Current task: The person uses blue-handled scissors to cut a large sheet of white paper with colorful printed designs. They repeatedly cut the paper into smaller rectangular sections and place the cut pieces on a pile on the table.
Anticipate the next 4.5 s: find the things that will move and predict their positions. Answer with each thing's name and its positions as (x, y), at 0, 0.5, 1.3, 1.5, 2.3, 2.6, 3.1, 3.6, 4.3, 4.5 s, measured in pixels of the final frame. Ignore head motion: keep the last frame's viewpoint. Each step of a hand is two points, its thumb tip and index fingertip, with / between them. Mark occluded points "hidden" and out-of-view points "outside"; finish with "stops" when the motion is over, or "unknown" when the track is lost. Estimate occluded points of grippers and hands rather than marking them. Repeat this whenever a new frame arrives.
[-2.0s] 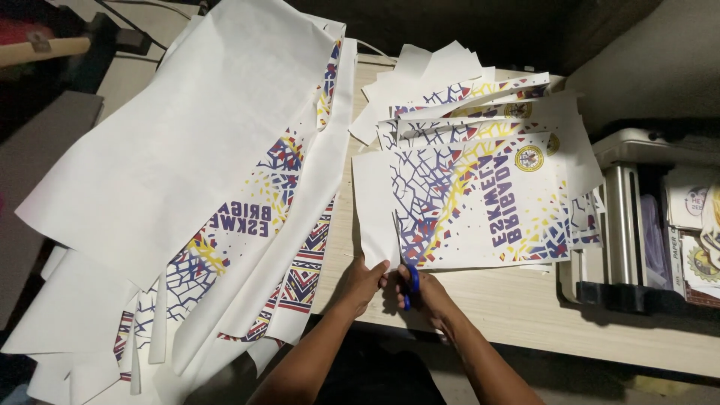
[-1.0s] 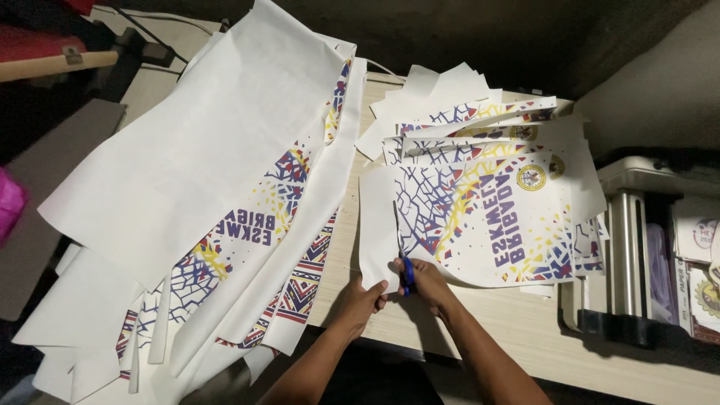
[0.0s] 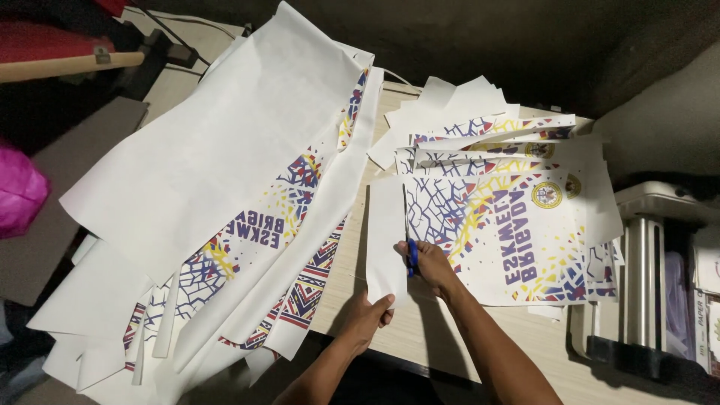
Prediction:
blue-handled scissors: (409, 236) (408, 227) (543, 155) (557, 117) (467, 199) (390, 212) (199, 234) (169, 231) (212, 59) outside
long printed paper sheet: (219, 149) (219, 149) (219, 149) (219, 149) (219, 149) (219, 149) (219, 149) (223, 133) (178, 103) (207, 85)
white paper offcut: (386, 240) (384, 243) (426, 183) (439, 148) (444, 112) stops
left hand: (394, 297)/(390, 296) (389, 303)/(386, 301) (380, 189)/(380, 193) (388, 145)/(385, 152) (325, 223)/(323, 218) (237, 264)/(237, 262) (173, 308)/(157, 305) (187, 308)/(156, 293) (186, 273)/(179, 268) (210, 246)/(222, 244)
right hand: (399, 242)/(401, 255) (398, 231)/(398, 240) (514, 168)/(520, 167) (526, 133)/(532, 131) (460, 219)/(460, 214) (393, 234)/(392, 224) (222, 242)/(211, 227) (186, 222)/(183, 215) (204, 79)/(210, 71) (224, 11)/outside

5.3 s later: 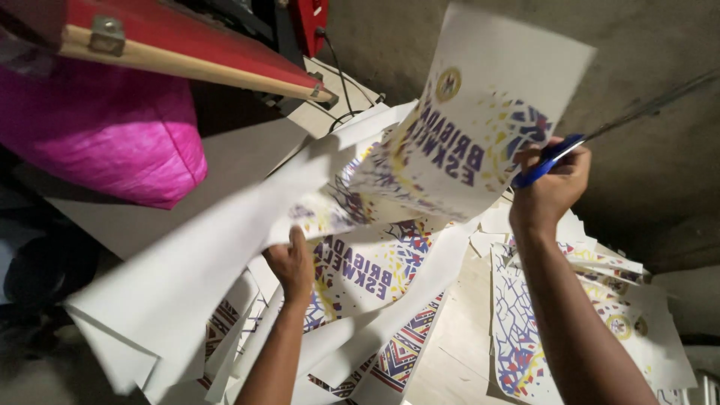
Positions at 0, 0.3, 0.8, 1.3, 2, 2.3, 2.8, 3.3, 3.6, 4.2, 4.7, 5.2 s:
blue-handled scissors: (587, 138) (625, 185) (660, 387) (592, 392) outside outside outside outside outside outside outside outside
long printed paper sheet: (377, 180) (345, 148) (455, 235) (450, 254) (486, 256) (465, 284) (451, 262) (468, 296) (471, 297) (460, 286) (461, 282) (437, 273)
left hand: (295, 228)/(298, 238) (338, 146)/(330, 130) (532, 246)/(536, 236) (527, 189)/(524, 192) (524, 274)/(523, 270) (430, 257)/(434, 253) (381, 194)/(397, 191) (473, 281)/(488, 279) (509, 387)/(522, 371) (423, 312)/(438, 303) outside outside/(574, 397)
right hand: (537, 145)/(553, 145) (564, 174)/(578, 175) (618, 341)/(627, 350) (559, 366)/(565, 366) outside outside outside outside outside outside outside outside

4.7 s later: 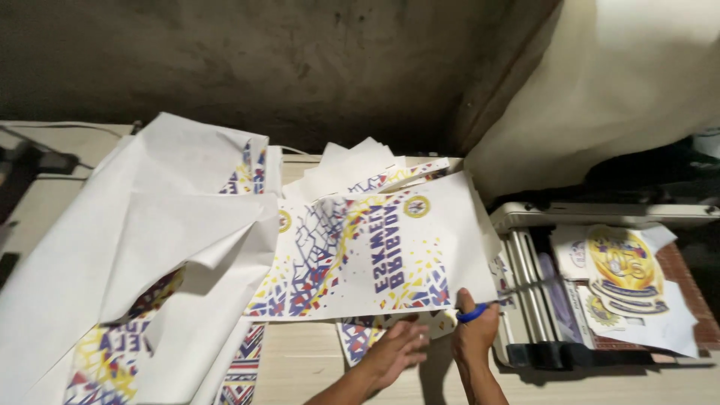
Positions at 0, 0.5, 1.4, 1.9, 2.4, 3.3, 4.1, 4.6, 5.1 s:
blue-handled scissors: (495, 303) (460, 389) (457, 360) (468, 370) (477, 351) (444, 318) (444, 284) (447, 272) (463, 284)
long printed paper sheet: (287, 259) (272, 260) (281, 259) (289, 269) (290, 269) (284, 266) (281, 269) stops
left hand: (415, 327)/(417, 323) (417, 301)/(415, 297) (420, 307)/(424, 307) (435, 316)/(432, 315) (442, 326)/(440, 332) (426, 327)/(425, 327) (424, 335)/(420, 332) (424, 339)/(418, 333) (416, 332)/(418, 340)
right hand: (463, 288)/(472, 292) (451, 399)/outside (446, 369)/(446, 379) (457, 379)/(466, 389) (467, 355)/(464, 367) (432, 318)/(430, 330) (428, 288)/(425, 299) (431, 275)/(430, 286) (448, 290)/(453, 302)

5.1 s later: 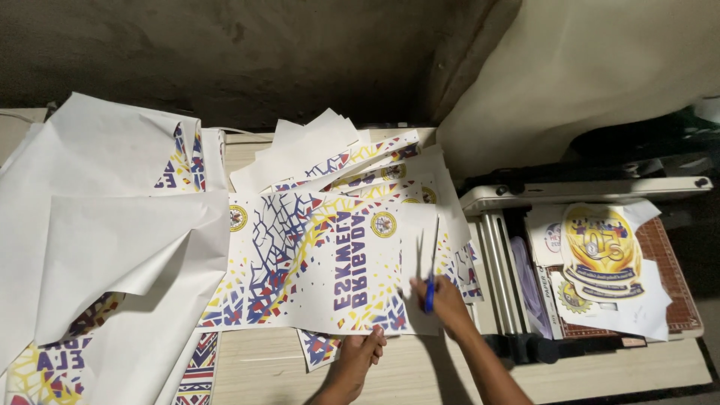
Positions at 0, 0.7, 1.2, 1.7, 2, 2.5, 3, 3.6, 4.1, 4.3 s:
blue-handled scissors: (431, 275) (446, 302) (457, 286) (380, 132) (409, 227) (398, 285) (447, 233) (471, 228) (495, 232) (493, 231)
long printed paper sheet: (233, 268) (230, 261) (230, 261) (230, 261) (230, 261) (243, 258) (252, 266) (281, 260) (164, 267) (155, 275)
white paper offcut: (420, 261) (420, 261) (371, 271) (303, 152) (295, 144) stops
left hand: (381, 330)/(384, 336) (377, 337)/(387, 336) (310, 228)/(316, 222) (233, 160)/(234, 159) (257, 189)/(241, 176) (334, 340)/(325, 312) (286, 349)/(266, 326) (222, 262)/(231, 246) outside outside
right hand: (414, 283)/(421, 293) (441, 323)/(452, 308) (432, 303)/(433, 281) (369, 157)/(380, 150) (398, 245)/(410, 246) (390, 307)/(406, 306) (440, 254)/(449, 244) (459, 251)/(479, 238) (477, 243)/(493, 250) (475, 240)/(491, 247)

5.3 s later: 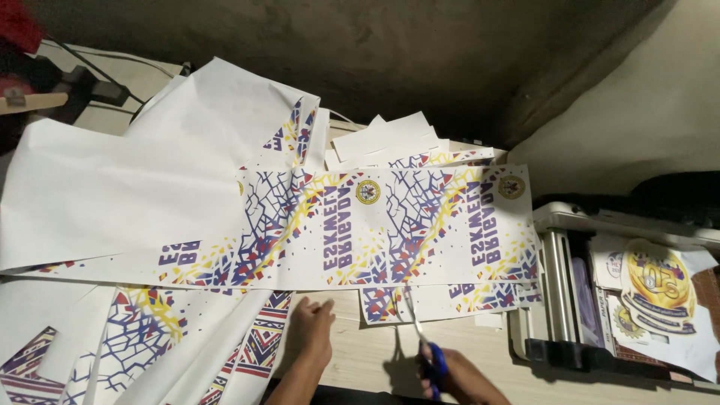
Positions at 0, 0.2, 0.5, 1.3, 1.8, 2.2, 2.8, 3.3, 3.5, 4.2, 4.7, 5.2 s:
blue-handled scissors: (423, 341) (416, 343) (409, 334) (396, 322) (393, 322) (393, 306) (393, 298) (392, 291) (393, 279) (394, 263) (396, 253) (395, 242)
long printed paper sheet: (259, 227) (260, 230) (262, 230) (260, 228) (258, 228) (258, 230) (260, 230) (259, 230) (259, 230) (254, 229) (248, 230) (236, 229)
printed paper rectangle: (461, 225) (462, 228) (464, 232) (458, 228) (455, 228) (455, 230) (458, 232) (459, 234) (461, 237) (463, 235) (463, 234) (496, 248)
left hand: (336, 300)/(319, 296) (319, 289)/(311, 284) (329, 283)/(329, 281) (376, 286)/(379, 289) (374, 288)/(378, 290) (374, 292)/(373, 296) (374, 295)/(374, 302) (375, 297)/(375, 305) (376, 298)/(378, 305) (377, 300)/(378, 302) (377, 303)/(377, 310) (376, 306)/(377, 312)
right hand: (427, 344)/(420, 358) (421, 344)/(412, 364) (412, 335)/(406, 354) (396, 326)/(389, 340) (391, 333)/(387, 342) (392, 311)/(385, 324) (390, 303)/(385, 314) (389, 296)/(385, 309) (389, 282)/(383, 293) (389, 264)/(383, 278) (389, 253)/(383, 264) (387, 244)/(382, 255)

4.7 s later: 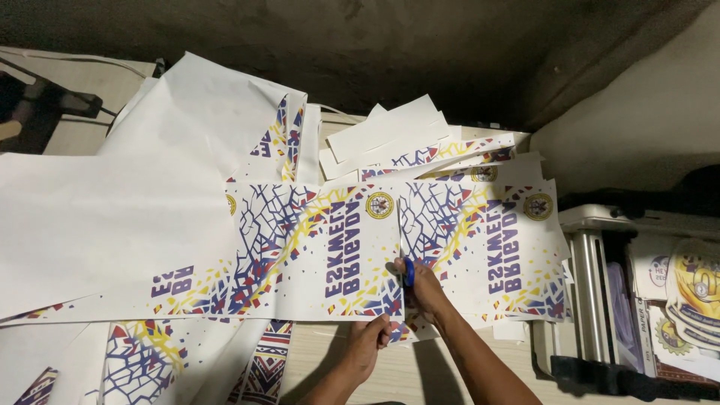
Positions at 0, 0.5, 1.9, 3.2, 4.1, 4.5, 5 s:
blue-handled scissors: (405, 259) (403, 248) (514, 202) (413, 270) (414, 263) (382, 371) (368, 356)
long printed paper sheet: (236, 250) (222, 250) (307, 235) (331, 244) (222, 255) (211, 262) (221, 259)
printed paper rectangle: (481, 249) (519, 270) stops
left hand: (386, 315)/(386, 323) (384, 318)/(386, 324) (339, 306)/(349, 303) (318, 206)/(323, 198) (196, 301)/(205, 296) (329, 333)/(331, 329) (344, 306)/(343, 298)
right hand: (397, 260)/(390, 271) (394, 252)/(389, 262) (498, 226)/(499, 222) (414, 294)/(430, 274) (411, 286)/(426, 279) (381, 374)/(379, 388) (366, 362)/(359, 373)

